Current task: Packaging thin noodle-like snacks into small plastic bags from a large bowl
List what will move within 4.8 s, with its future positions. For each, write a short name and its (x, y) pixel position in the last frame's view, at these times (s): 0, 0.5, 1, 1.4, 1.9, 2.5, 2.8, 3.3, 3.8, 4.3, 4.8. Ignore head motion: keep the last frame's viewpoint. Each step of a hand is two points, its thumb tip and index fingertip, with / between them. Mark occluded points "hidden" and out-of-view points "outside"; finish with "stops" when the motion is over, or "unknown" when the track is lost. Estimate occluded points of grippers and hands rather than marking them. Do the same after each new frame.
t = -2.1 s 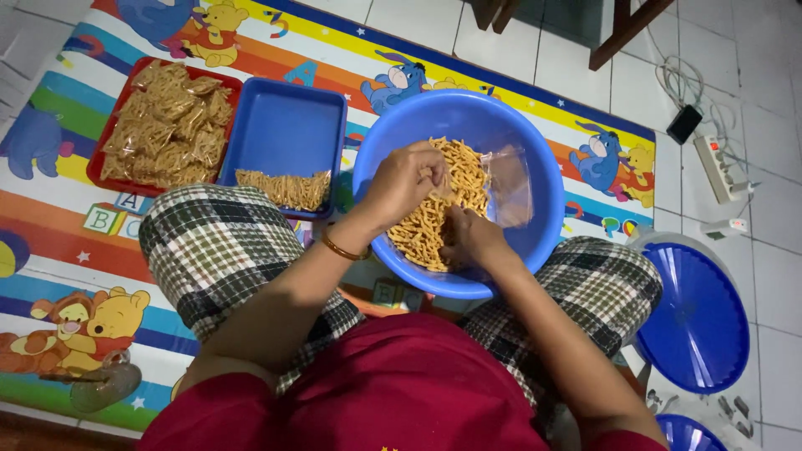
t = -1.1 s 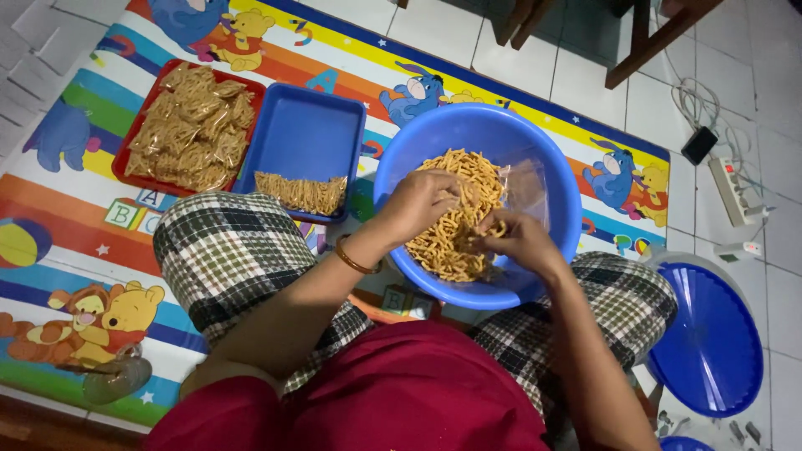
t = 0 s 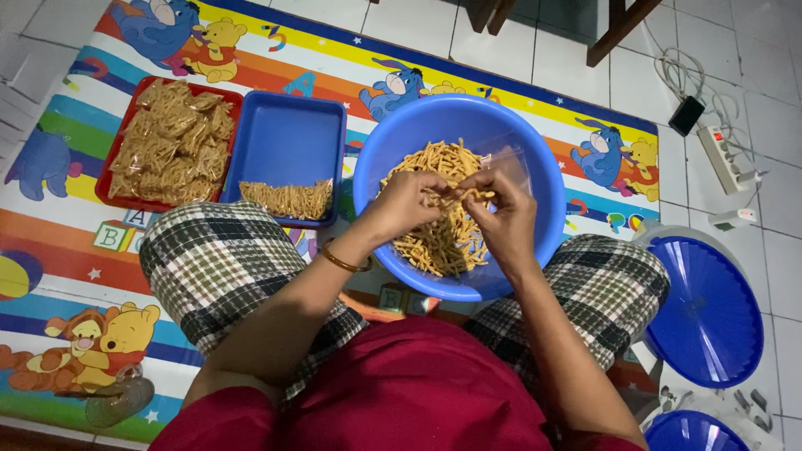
small clear plastic bag: (437, 200) (437, 198) (437, 195) (437, 191) (438, 190) (439, 189) (448, 183) (450, 183) (444, 183) (448, 175) (458, 175)
left hand: (427, 213)/(444, 193) (435, 208)/(442, 178) (431, 207)/(448, 184) (433, 200)/(447, 168) (441, 198)/(452, 176) (433, 197)/(452, 169) (433, 190)/(451, 159) (434, 192)/(453, 159) (437, 193)/(455, 161) (419, 133)/(435, 147) (443, 165)/(460, 150)
right hand: (463, 195)/(466, 185) (451, 197)/(448, 187) (453, 199)/(451, 189) (456, 207)/(451, 188) (454, 192)/(454, 180) (460, 179)/(451, 182) (491, 188)/(490, 160) (477, 175)/(490, 160) (452, 213)/(443, 195) (481, 172)/(478, 166) (474, 189)/(478, 177)

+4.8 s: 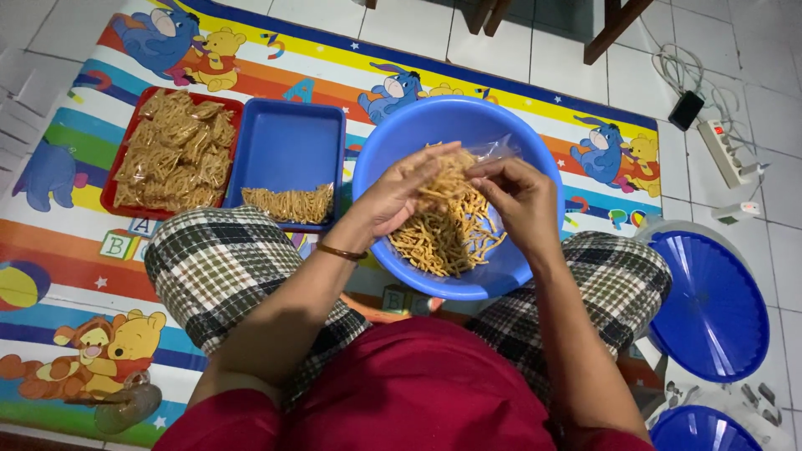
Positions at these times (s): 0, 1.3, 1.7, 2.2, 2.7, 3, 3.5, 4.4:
small clear plastic bag: (454, 173) (455, 176) (435, 149) (447, 160) (444, 169) (442, 173) (449, 185) (451, 185)
small bunch of noodle snacks: hidden hidden hidden hidden (479, 232) (513, 183) (479, 161) hidden
left hand: (438, 163)/(455, 148) (436, 158)/(462, 144) (426, 165)/(437, 132) (440, 193)/(437, 143) (432, 196)/(429, 161) (435, 201)/(433, 160) (447, 211)/(450, 172) (442, 205)/(446, 168)
right hand: (470, 186)/(474, 174) (480, 181)/(480, 166) (506, 197)/(503, 197) (474, 255)/(477, 239) (479, 246)/(484, 244) (517, 202)/(515, 188) (486, 179)/(480, 171) (476, 165)/(481, 155)

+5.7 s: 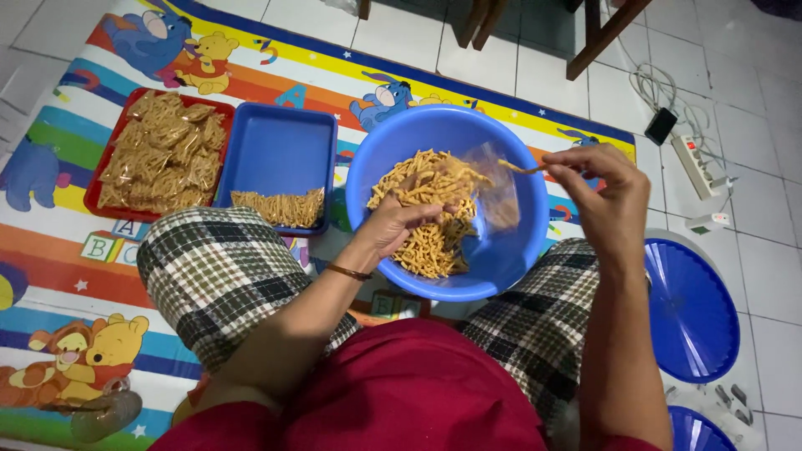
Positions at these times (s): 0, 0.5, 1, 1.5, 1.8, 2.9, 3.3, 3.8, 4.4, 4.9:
small clear plastic bag: (445, 187) (440, 194) (445, 199) (443, 195) (444, 199) (447, 198) (445, 204) (446, 195) (440, 174) (444, 189)
left hand: (436, 212)/(436, 178) (445, 218)/(448, 182) (446, 211)/(454, 176) (449, 217)/(455, 179) (453, 222)/(457, 183) (412, 174)/(455, 194) (421, 173)/(447, 166) (417, 165)/(446, 166) (408, 163)/(425, 152) (439, 209)/(441, 171)
right hand: (545, 165)/(549, 157) (464, 191)/(475, 190) (486, 198)/(494, 191) (485, 191)/(490, 185) (475, 191)/(484, 186) (478, 205)/(479, 210) (514, 207)/(482, 198) (515, 186)/(492, 189) (464, 245)/(461, 240) (532, 176)/(546, 174)

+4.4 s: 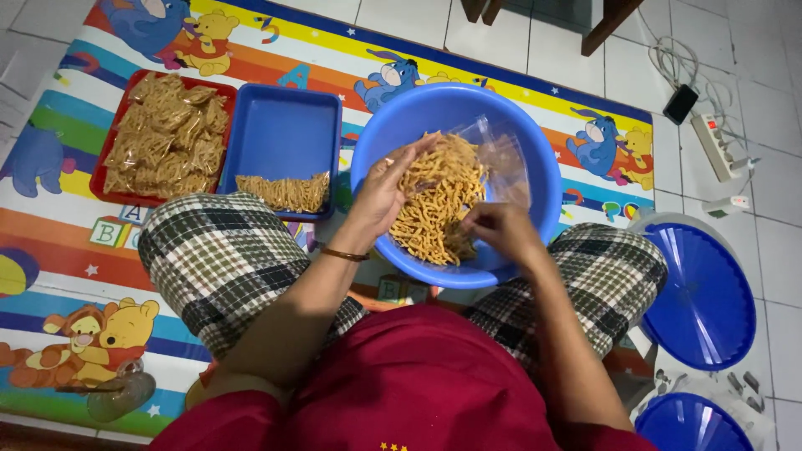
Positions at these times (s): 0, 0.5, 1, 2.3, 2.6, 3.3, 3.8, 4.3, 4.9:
small clear plastic bag: (445, 159) (449, 175) (448, 181) (442, 171) (440, 175) (446, 187) (447, 185) (440, 167) (439, 172)
thin snack stick: hidden (519, 159) (537, 151) hidden hidden hidden hidden hidden hidden
left hand: (411, 148)/(429, 137) (444, 196)/(445, 157) (448, 203)/(451, 162) (445, 196)/(445, 151) (443, 196)/(442, 152) (447, 203)/(450, 164) (450, 210)/(454, 169) (434, 194)/(428, 161) (440, 196)/(439, 159)
right hand: (469, 232)/(467, 227) (541, 160)/(556, 159) (558, 152)/(571, 157) (435, 257)/(445, 248) (491, 216)/(488, 209) (492, 179)/(504, 173) (465, 185)/(477, 164) (453, 260)/(454, 250) (526, 197)/(531, 184)

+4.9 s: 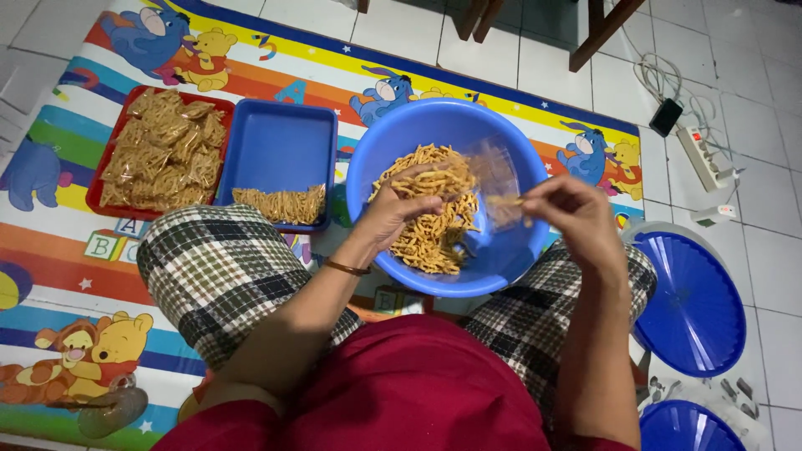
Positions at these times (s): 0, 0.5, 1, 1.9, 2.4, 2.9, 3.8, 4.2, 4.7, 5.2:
small clear plastic bag: (437, 180) (444, 195) (448, 202) (442, 197) (443, 185) (439, 180) (420, 159) (427, 166) (441, 182) (442, 187)
thin snack stick: (505, 200) (474, 188) (482, 193) hidden hidden hidden hidden hidden hidden hidden
thin snack stick: hidden hidden hidden hidden hidden hidden hidden (486, 191) (481, 170) (490, 173)
left hand: (438, 204)/(437, 167) (445, 214)/(448, 182) (456, 221)/(462, 183) (451, 217)/(456, 180) (444, 203)/(452, 176) (412, 163)/(447, 197) (382, 146)/(393, 147) (388, 151)/(398, 147) (439, 194)/(438, 162) (442, 199)/(443, 163)
right hand: (522, 205)/(527, 192) (490, 193)/(499, 173) (500, 197)/(507, 178) (467, 188)/(477, 160) (486, 182)/(496, 137) (471, 184)/(468, 154) (431, 225)/(432, 218) (498, 200)/(498, 196) (498, 179)/(503, 171) (508, 186)/(513, 181)

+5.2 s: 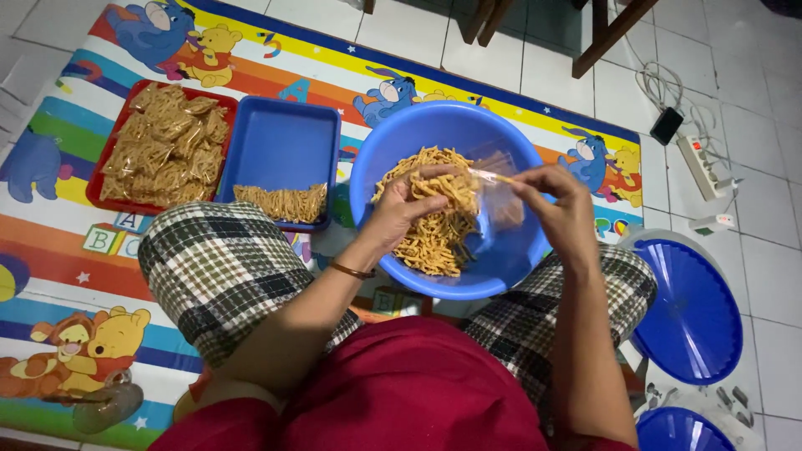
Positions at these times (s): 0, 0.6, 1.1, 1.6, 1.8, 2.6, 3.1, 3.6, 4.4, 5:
small clear plastic bag: (446, 189) (427, 175) (413, 155) (423, 163) (432, 168) (442, 184) stops
left hand: (446, 201)/(448, 166) (434, 189)/(431, 151) (416, 168)/(410, 138) (425, 176)/(419, 145) (431, 181)/(426, 148) (442, 201)/(438, 169) (440, 202)/(432, 172) (440, 201)/(434, 170) stops
right hand: (512, 189)/(517, 184) (455, 174)/(457, 166) (441, 209)/(445, 201) (464, 191)/(462, 180) (522, 157)/(523, 145) (480, 171)/(490, 164) (471, 177)/(477, 165) (475, 174)/(479, 161) (470, 162)/(472, 154) (466, 168)/(470, 160)

